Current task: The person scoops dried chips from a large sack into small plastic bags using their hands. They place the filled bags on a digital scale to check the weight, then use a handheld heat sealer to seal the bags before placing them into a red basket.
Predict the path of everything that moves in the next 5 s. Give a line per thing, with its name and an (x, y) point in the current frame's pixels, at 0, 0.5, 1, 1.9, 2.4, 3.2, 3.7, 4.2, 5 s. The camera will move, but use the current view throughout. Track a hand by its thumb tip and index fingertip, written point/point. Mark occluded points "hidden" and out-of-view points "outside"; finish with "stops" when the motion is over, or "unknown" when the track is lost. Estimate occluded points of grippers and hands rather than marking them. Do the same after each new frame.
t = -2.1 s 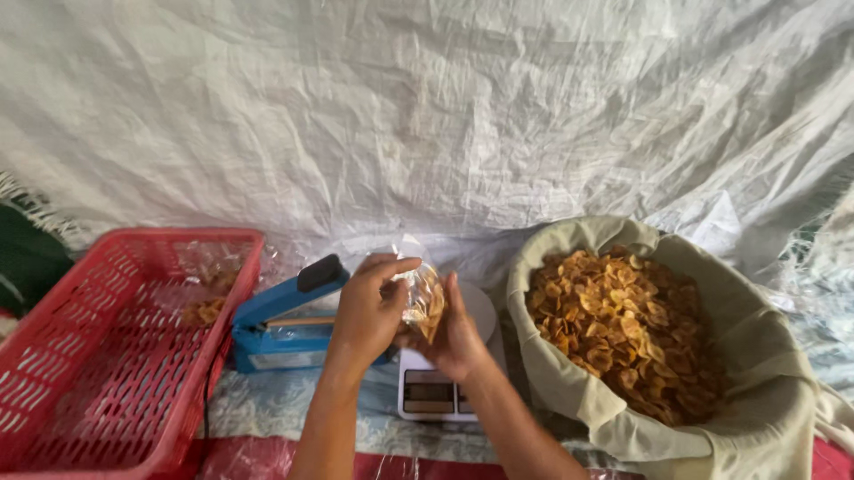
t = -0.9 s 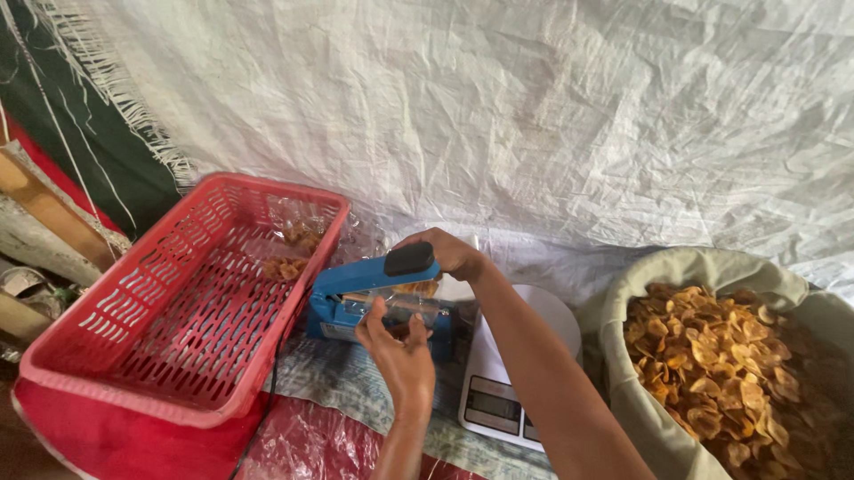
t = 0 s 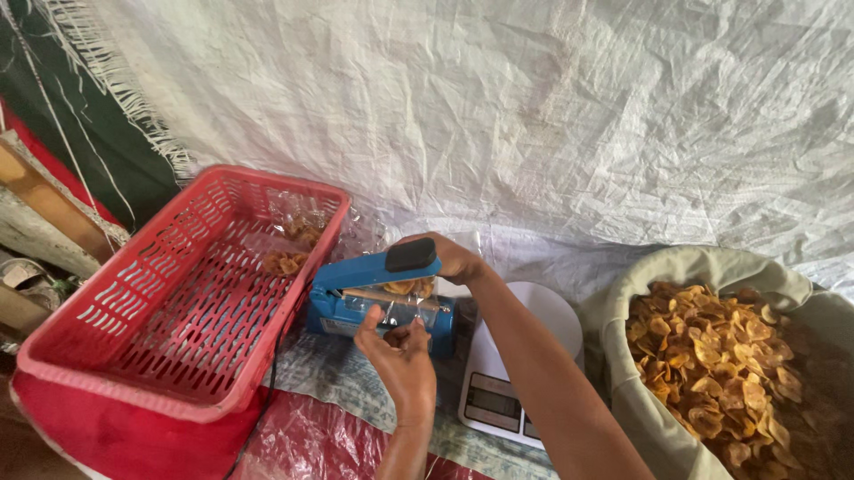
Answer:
clear bag filled with chips: (406, 291) (405, 292) (405, 294) (401, 313) stops
right hand: (403, 269)/(390, 257) (403, 278)/(399, 277) (389, 286)/(396, 290) (393, 282)/(381, 269) (401, 286)/(386, 272) stops

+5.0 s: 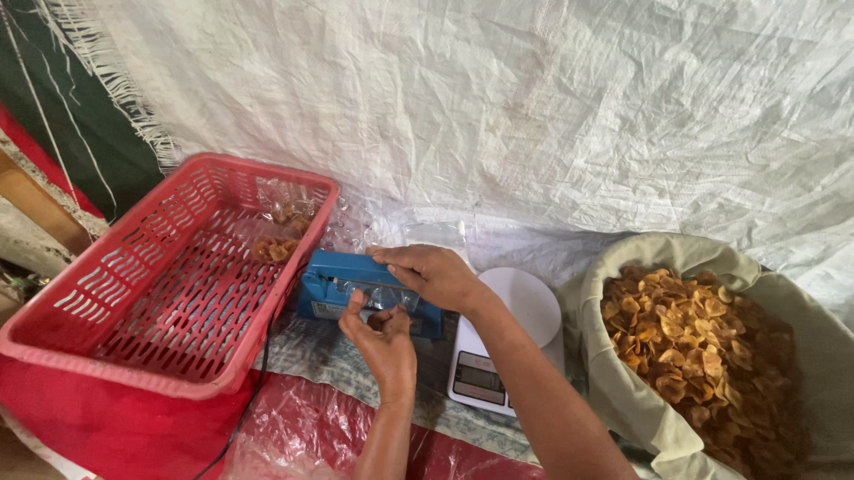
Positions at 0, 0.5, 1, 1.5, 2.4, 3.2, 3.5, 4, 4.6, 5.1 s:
clear bag filled with chips: (383, 296) (382, 295) (384, 298) (384, 298) (382, 300) (508, 312) (529, 278) (522, 274) (497, 245) (225, 204)
left hand: (401, 310)/(364, 290) (402, 310)/(364, 290) (402, 312)/(364, 293) (402, 311)/(363, 292) (401, 312)/(363, 294) (495, 312)/(507, 278) (507, 282)/(477, 220) (510, 269)/(513, 258) (471, 229)/(475, 228) (295, 231)/(288, 229)
right hand: (391, 269)/(376, 257) (390, 269)/(375, 257) (391, 270)/(376, 258) (392, 272)/(377, 258) (389, 273)/(374, 259) (539, 295)/(499, 271) (520, 290)/(516, 269) (525, 271)/(517, 261) (497, 240)/(501, 226) (249, 195)/(257, 173)

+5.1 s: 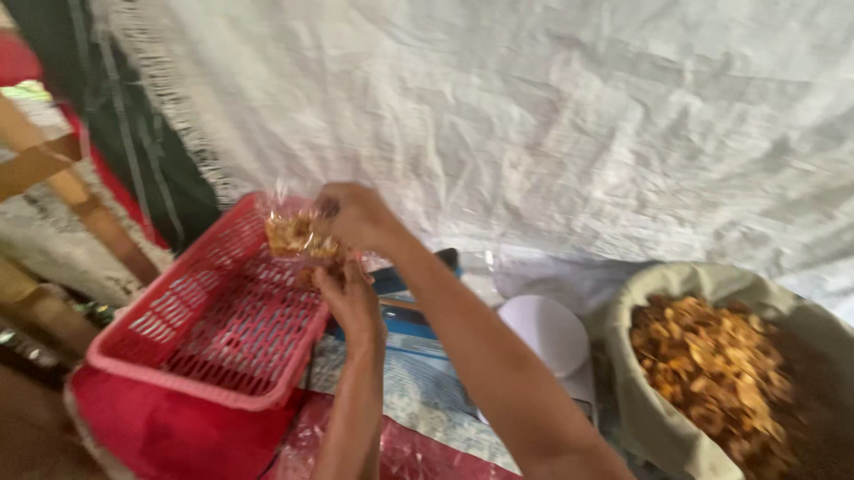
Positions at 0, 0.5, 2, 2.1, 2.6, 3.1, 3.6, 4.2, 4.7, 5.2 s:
clear bag filled with chips: (299, 233) (314, 274) (321, 285) stops
small clear plastic bag: hidden hidden hidden hidden (509, 271) (566, 275) (591, 293) (575, 292) (594, 278) (593, 297)
left hand: (349, 258)/(344, 256) (362, 280)/(360, 275) (483, 304)/(488, 303) (482, 307)/(488, 305) (487, 300)/(489, 287) (535, 268)/(537, 269) (576, 271)/(572, 277) (579, 262)/(587, 285) (579, 271)/(570, 288) (591, 262)/(592, 276)
right hand: (314, 227)/(320, 208) (330, 254)/(333, 248) (482, 314)/(485, 310) (482, 311)/(488, 303) (509, 267)/(510, 262) (590, 244)/(580, 252) (591, 254)/(590, 233) (574, 293)/(585, 278) (611, 292)/(607, 263) (604, 319)/(591, 309)

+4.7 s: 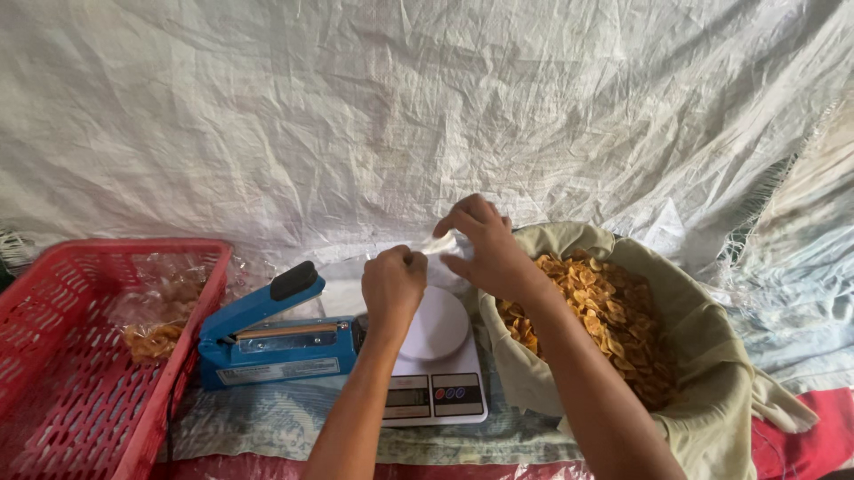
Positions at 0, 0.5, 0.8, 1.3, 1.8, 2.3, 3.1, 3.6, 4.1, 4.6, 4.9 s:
small clear plastic bag: (431, 253) (435, 271) (444, 278) (452, 274) (459, 275) (460, 289) (445, 272) (450, 286) (450, 269) (449, 282) (458, 290)
dried yellow chip: hidden hidden hidden hidden hidden (486, 238) (471, 241) (459, 291) (448, 278) hidden hidden
left hand: (418, 250)/(414, 267) (425, 239)/(432, 251) (454, 288)/(451, 270) (458, 287)/(449, 280) (464, 296)/(455, 279) (463, 299)/(461, 276) (445, 287)/(445, 285) (441, 282)/(448, 286) (452, 297)/(449, 276) (456, 299)/(457, 284) (461, 304)/(460, 290)
right hand: (447, 263)/(438, 237) (447, 288)/(437, 281) (454, 266)/(444, 266) (490, 235)/(490, 235) (541, 279)/(556, 280) (494, 233)/(491, 229) (481, 240)/(480, 238) (469, 267)/(475, 270) (472, 257)/(480, 256) (465, 271)/(468, 267) (544, 261)/(543, 254)

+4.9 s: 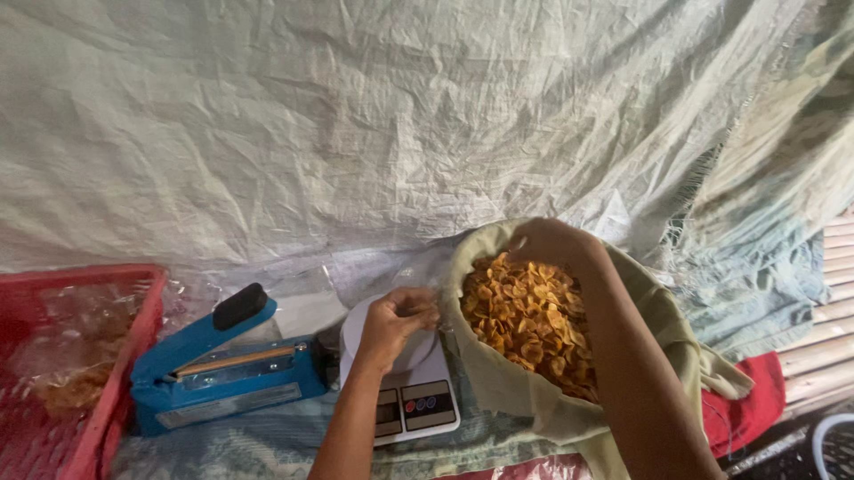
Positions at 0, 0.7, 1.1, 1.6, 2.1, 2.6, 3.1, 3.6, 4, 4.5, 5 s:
small clear plastic bag: (427, 300) (440, 297) (445, 299) (437, 295) (433, 299) (435, 311) (442, 294) (438, 287) (440, 283) (442, 296) (443, 295)
pinch of dried chips: hidden hidden hidden (486, 240) (452, 265) (442, 329) hidden hidden hidden hidden hidden
pinch of dried chips: hidden hidden hidden hidden hidden hidden hidden hidden (499, 241) (440, 296) (435, 303)
left hand: (432, 314)/(429, 299) (439, 310)/(438, 292) (444, 308)/(445, 296) (440, 310)/(440, 295) (416, 286)/(438, 290) (409, 287)/(427, 284) (445, 321)/(443, 294) (438, 309)/(437, 296) (439, 308)/(440, 301) (440, 313)/(446, 303) (442, 318)/(431, 277)
right hand: (509, 263)/(507, 256) (530, 284)/(526, 265) (570, 331)/(551, 321) (500, 236)/(496, 225) (457, 260)/(453, 251) (451, 283)/(455, 287) (453, 269)/(446, 262) (526, 293)/(525, 283) (506, 240)/(507, 230) (445, 266)/(444, 267) (443, 277)/(445, 269)

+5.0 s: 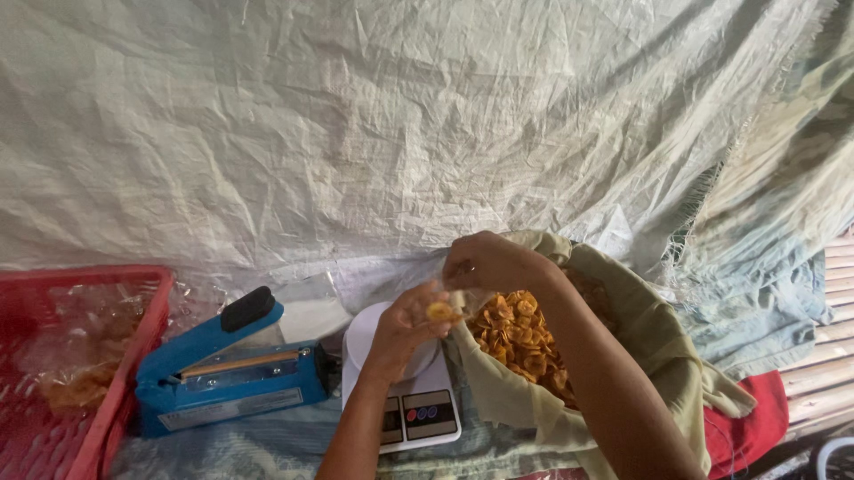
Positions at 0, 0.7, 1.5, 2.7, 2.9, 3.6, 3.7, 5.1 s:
left hand: (446, 326)/(435, 284) (442, 311)/(437, 292) (434, 308)/(443, 300) (437, 306)/(447, 300) (436, 309)/(446, 302) (436, 314)/(443, 297) (438, 317)/(444, 300) (443, 315)/(445, 310)
right hand: (447, 285)/(449, 277) (498, 318)/(478, 271) (525, 316)/(532, 303) (519, 311)/(515, 300) (518, 310)/(517, 302) (446, 288)/(436, 280) (439, 290)/(420, 281) (535, 276)/(532, 276)

